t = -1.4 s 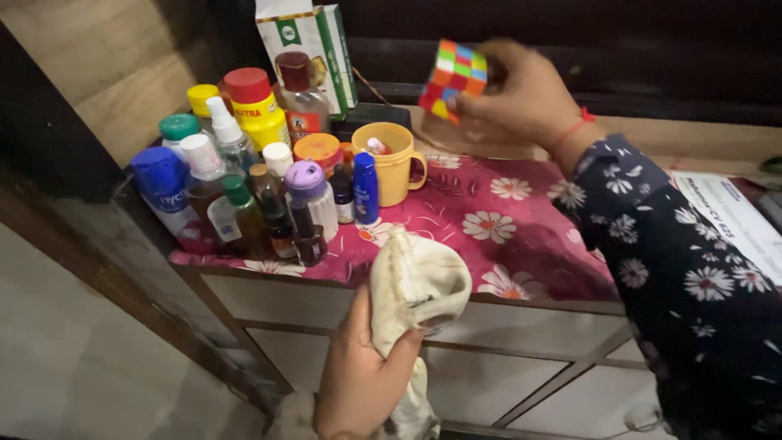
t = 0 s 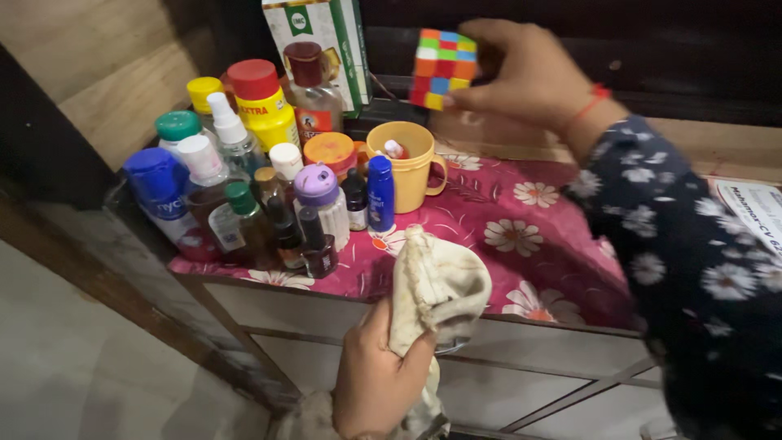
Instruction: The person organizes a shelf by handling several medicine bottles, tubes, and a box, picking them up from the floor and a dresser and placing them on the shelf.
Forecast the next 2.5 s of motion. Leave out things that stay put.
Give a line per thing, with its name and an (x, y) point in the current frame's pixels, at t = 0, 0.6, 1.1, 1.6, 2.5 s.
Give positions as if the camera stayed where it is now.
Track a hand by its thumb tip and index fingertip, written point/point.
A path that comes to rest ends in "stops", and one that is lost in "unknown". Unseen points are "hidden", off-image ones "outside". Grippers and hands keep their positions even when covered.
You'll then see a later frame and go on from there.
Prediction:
multicolored puzzle cube: (442, 71) (457, 146) (452, 148) (448, 147) (459, 147)
stained off-white cleaning cloth: (436, 291) (444, 288) (451, 291) (452, 286) (555, 327)
left hand: (431, 331)/(419, 301) (439, 325)/(425, 305) (446, 328)/(433, 302) (451, 322)/(435, 300) (555, 355)/(514, 287)
right hand: (453, 105)/(466, 31) (460, 175)/(475, 122) (458, 175)/(461, 123) (464, 168)/(470, 129) (529, 204)/(523, 171)

